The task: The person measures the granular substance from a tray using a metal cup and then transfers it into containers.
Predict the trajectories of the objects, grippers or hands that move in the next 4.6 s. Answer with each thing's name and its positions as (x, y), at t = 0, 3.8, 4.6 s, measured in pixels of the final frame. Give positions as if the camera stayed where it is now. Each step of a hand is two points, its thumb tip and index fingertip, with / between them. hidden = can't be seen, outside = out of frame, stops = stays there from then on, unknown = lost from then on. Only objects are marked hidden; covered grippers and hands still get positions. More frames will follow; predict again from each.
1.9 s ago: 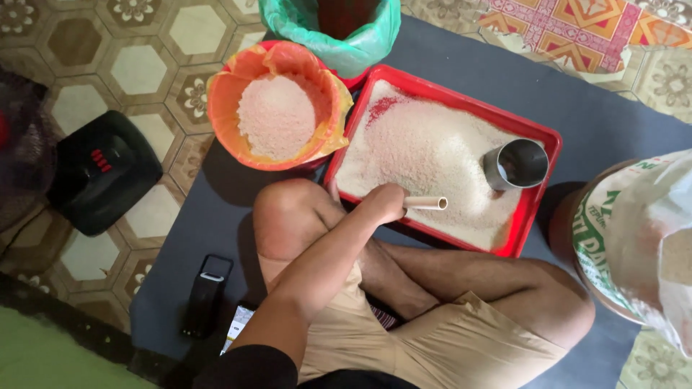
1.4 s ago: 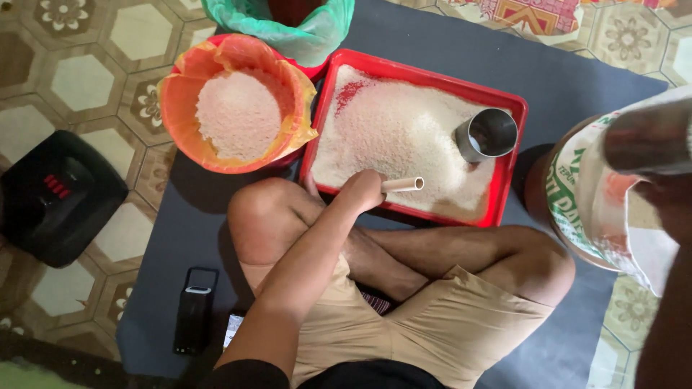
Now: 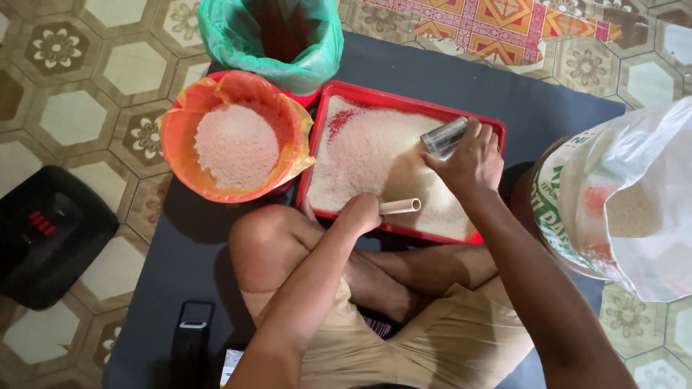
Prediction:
small shiny metal cup: (446, 137) (630, 166) (468, 143)
right hand: (418, 156)/(472, 126) (627, 180)/(614, 151) (470, 140)/(496, 148)

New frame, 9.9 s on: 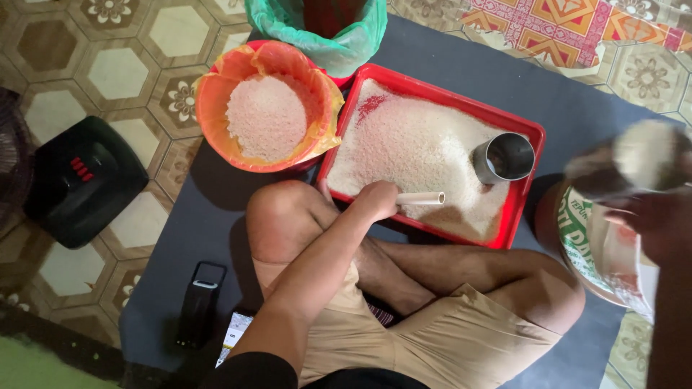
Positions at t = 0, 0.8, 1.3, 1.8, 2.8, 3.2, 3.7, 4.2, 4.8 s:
white plastic pipe: (415, 199) (421, 197) (422, 196) (423, 196) (461, 209) (470, 221) (423, 210) (414, 214) (419, 219)
small shiny metal cup: (633, 160) (491, 140) (478, 128) (465, 128) (522, 173) (523, 189) (494, 174) stops
left hand: (398, 210)/(397, 199) (403, 209)/(401, 200) (402, 209)/(400, 199) (404, 210)/(398, 198) (415, 203)/(422, 194) (422, 206)/(424, 194) (396, 199)/(397, 195) (419, 231)/(422, 229) (432, 238)/(434, 241)
right hand: (661, 158)/(620, 179) (472, 143)/(523, 140) (450, 147)/(505, 128) (443, 159)/(493, 119) (531, 180)/(524, 192) (543, 193)/(526, 198) (508, 179)/(510, 189) (508, 178)/(507, 187) (509, 179)/(501, 186)

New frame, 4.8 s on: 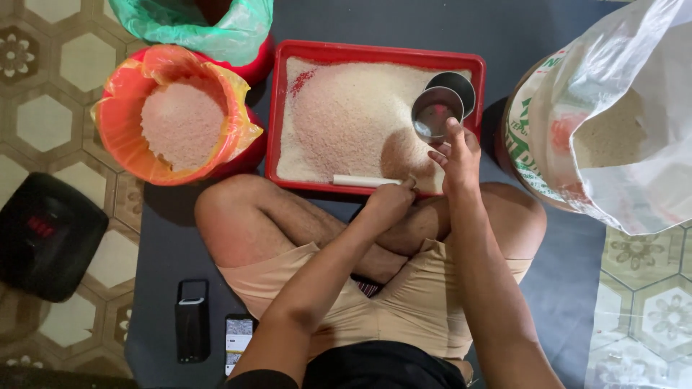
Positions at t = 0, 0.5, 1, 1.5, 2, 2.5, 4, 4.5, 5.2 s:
small shiny metal cup: (437, 113) (422, 119) (423, 119) (421, 119) (406, 120) (377, 135) (324, 112) (319, 121) (370, 112)
large dark metal cup: (453, 89) (453, 89) (453, 89) (453, 89) (453, 89) (453, 89) (426, 109) (445, 109) (429, 113)
left hand: (404, 195)/(407, 197) (412, 192)/(412, 198) (363, 174)/(354, 158) (346, 185)/(335, 181) (369, 174)/(379, 130) (366, 165)/(381, 130) (345, 123)/(299, 112) (347, 132)/(295, 115) (366, 127)/(364, 109)
right hand: (452, 115)/(452, 123) (438, 119)/(438, 130) (438, 119)/(439, 128) (436, 120)/(437, 128) (431, 118)/(415, 129) (407, 111)/(390, 152) (432, 117)/(473, 106) (423, 121)/(489, 103) (421, 120)/(462, 112)

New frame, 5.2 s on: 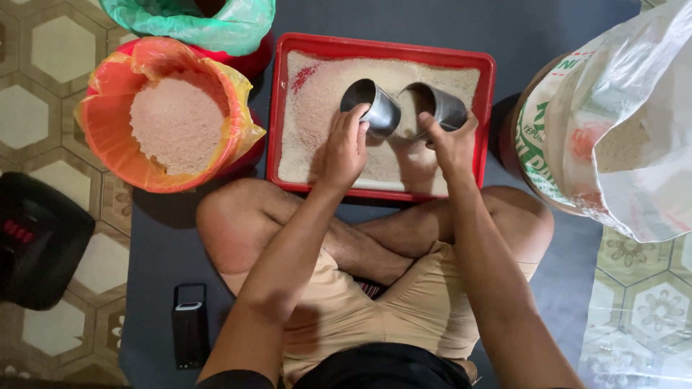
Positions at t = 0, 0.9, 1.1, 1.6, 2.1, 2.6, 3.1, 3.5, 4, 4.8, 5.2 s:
small shiny metal cup: (371, 107) (371, 88) (378, 94) (383, 95) (379, 98) stops
large dark metal cup: (434, 110) (453, 84) (453, 78) (442, 69) (441, 61) (439, 54) (436, 51) (424, 53) (462, 50) (456, 120) (469, 75)
left hand: (366, 123)/(365, 103) (375, 110)/(388, 101) (377, 121)/(392, 109) (385, 118)/(392, 110) (383, 113)/(365, 85) (383, 120)/(370, 106) (389, 119)/(365, 84) (388, 117)/(363, 81) (376, 109)/(356, 80) (370, 110)/(361, 85) (370, 173)/(356, 158)
right hand: (419, 116)/(458, 109) (434, 101)/(497, 85) (422, 103)/(500, 72) (401, 101)/(487, 56) (399, 95)/(484, 46) (406, 97)/(479, 40) (402, 96)/(476, 34) (393, 103)/(463, 36) (422, 95)/(505, 46) (440, 121)/(486, 117) (439, 92)/(515, 65)

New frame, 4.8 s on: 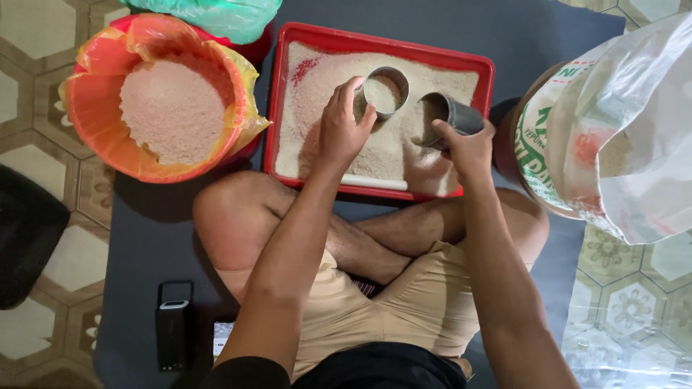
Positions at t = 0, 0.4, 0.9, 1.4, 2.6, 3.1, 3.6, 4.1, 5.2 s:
white plastic pipe: (373, 183) (373, 183) (379, 185) (361, 180) (348, 126) (352, 116) (347, 98) (342, 93) (342, 88)
large dark metal cup: (450, 120) (472, 77) (456, 61) (436, 54) (427, 51) (418, 50) (462, 70) (434, 123) (415, 56)
left hand: (370, 105)/(362, 79) (364, 170)/(349, 154) (353, 165)/(354, 165) (350, 165)/(351, 168) (329, 147)/(332, 130) (339, 136)/(334, 112) (338, 127)/(332, 108) (344, 121)/(332, 104) (344, 117)/(332, 101)
right hand: (435, 121)/(478, 119) (444, 92)/(518, 70) (424, 88)/(504, 40) (406, 87)/(482, 31) (395, 95)/(471, 28) (390, 99)/(462, 29) (420, 99)/(503, 62) (413, 135)/(458, 108) (393, 102)/(461, 30)

